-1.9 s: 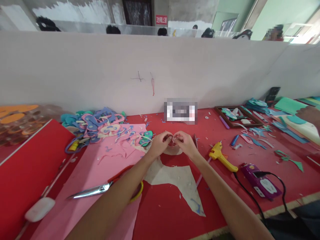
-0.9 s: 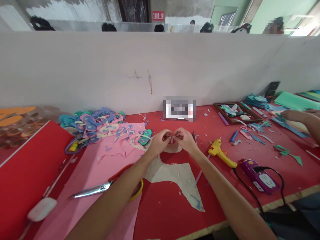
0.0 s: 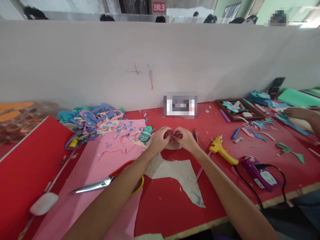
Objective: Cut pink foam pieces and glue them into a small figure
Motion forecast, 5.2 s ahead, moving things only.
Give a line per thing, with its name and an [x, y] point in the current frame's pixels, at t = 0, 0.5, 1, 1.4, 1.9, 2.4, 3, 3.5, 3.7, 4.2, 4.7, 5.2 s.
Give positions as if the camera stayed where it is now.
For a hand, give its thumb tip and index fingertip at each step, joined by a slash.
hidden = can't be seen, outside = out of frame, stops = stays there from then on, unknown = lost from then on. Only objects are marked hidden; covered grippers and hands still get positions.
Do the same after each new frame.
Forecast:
pink and cream foam figure: [173, 145] [173, 145] [173, 145] [172, 145] [172, 145] [172, 145] [172, 145] [174, 145] [173, 145] [172, 145] [172, 133] [165, 124]
left hand: [169, 136]/[172, 133] [169, 136]/[173, 133] [169, 136]/[173, 130] [167, 135]/[172, 130] [168, 135]/[172, 130] [168, 135]/[172, 130] [167, 136]/[171, 130] [168, 134]/[171, 129] [167, 132]/[170, 127] [161, 127]/[164, 126] [159, 124]/[163, 123] [157, 123]/[158, 125]
right hand: [175, 137]/[174, 135] [175, 138]/[174, 136] [175, 138]/[175, 137] [174, 137]/[173, 134] [178, 140]/[171, 133] [175, 138]/[172, 133] [175, 138]/[172, 133] [176, 132]/[175, 131] [176, 138]/[177, 137] [174, 146]/[179, 144] [178, 131]/[183, 133] [176, 130]/[176, 131]

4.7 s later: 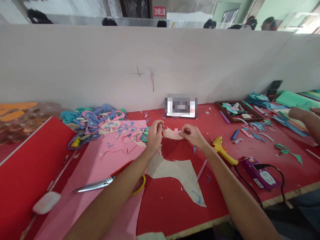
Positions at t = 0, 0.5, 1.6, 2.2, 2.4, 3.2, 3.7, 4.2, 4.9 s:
pink and cream foam figure: [173, 134] [166, 125] [175, 123] [173, 126] [172, 126] [173, 130] [173, 131] [173, 129] [173, 127]
left hand: [160, 124]/[164, 123] [159, 124]/[159, 126] [168, 125]/[162, 118] [170, 128]/[167, 126] [170, 128]/[167, 127] [173, 131]/[170, 130] [171, 132]/[169, 130] [166, 133]/[168, 130] [165, 132]/[167, 129]
right hand: [178, 132]/[184, 133] [177, 130]/[177, 132] [180, 128]/[179, 131] [181, 127]/[179, 126] [181, 127]/[181, 121] [175, 131]/[176, 129] [177, 131]/[176, 131] [182, 126]/[182, 120] [176, 130]/[177, 122]

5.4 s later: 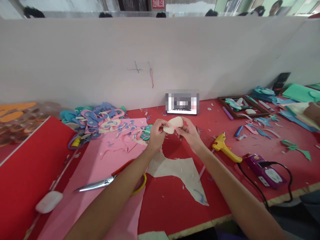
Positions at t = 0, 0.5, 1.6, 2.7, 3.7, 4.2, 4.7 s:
pink and cream foam figure: [174, 124] [175, 126] [176, 126] [175, 121] [174, 136] [173, 145] [173, 145]
left hand: [166, 129]/[168, 127] [167, 131]/[170, 128] [167, 132]/[170, 129] [172, 125]/[169, 126] unknown
right hand: [175, 128]/[178, 120] [176, 128]/[179, 119] [177, 128]/[178, 120] [190, 120]/[189, 124] [181, 131]/[178, 128] [178, 130]/[183, 137] [168, 140]/[171, 144]

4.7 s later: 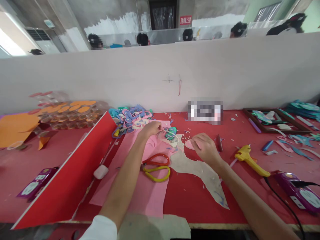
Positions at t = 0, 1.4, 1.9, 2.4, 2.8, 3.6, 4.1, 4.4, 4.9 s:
scissors with red and yellow handles: [143, 167] [153, 155] [165, 147] [186, 138] [196, 134] stops
small pink foam scrap: [161, 129] hidden hidden [183, 108] [186, 110] [191, 112] stops
right hand: [191, 141]/[193, 145] [170, 163]/[171, 162] [172, 171]/[170, 164] [177, 152]/[181, 159] [184, 143]/[186, 145] [190, 142]/[184, 144] [190, 142]/[186, 145] [194, 143]/[188, 146] [194, 142]/[190, 147]

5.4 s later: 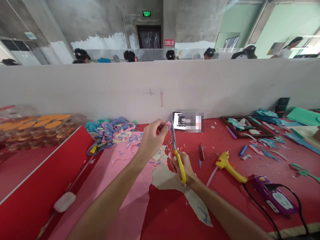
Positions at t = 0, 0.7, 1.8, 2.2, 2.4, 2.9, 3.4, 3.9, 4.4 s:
small pink foam scrap: [169, 125] [167, 124] [160, 120] [167, 125] [168, 126] [167, 126] [166, 124] [164, 125] [163, 127]
left hand: [170, 124]/[166, 131] [169, 126]/[166, 130] [159, 118]/[158, 125] [166, 124]/[166, 129] [167, 125]/[166, 130] [166, 126]/[165, 128] [166, 123]/[166, 126] [163, 123]/[162, 129] [164, 126]/[161, 132]

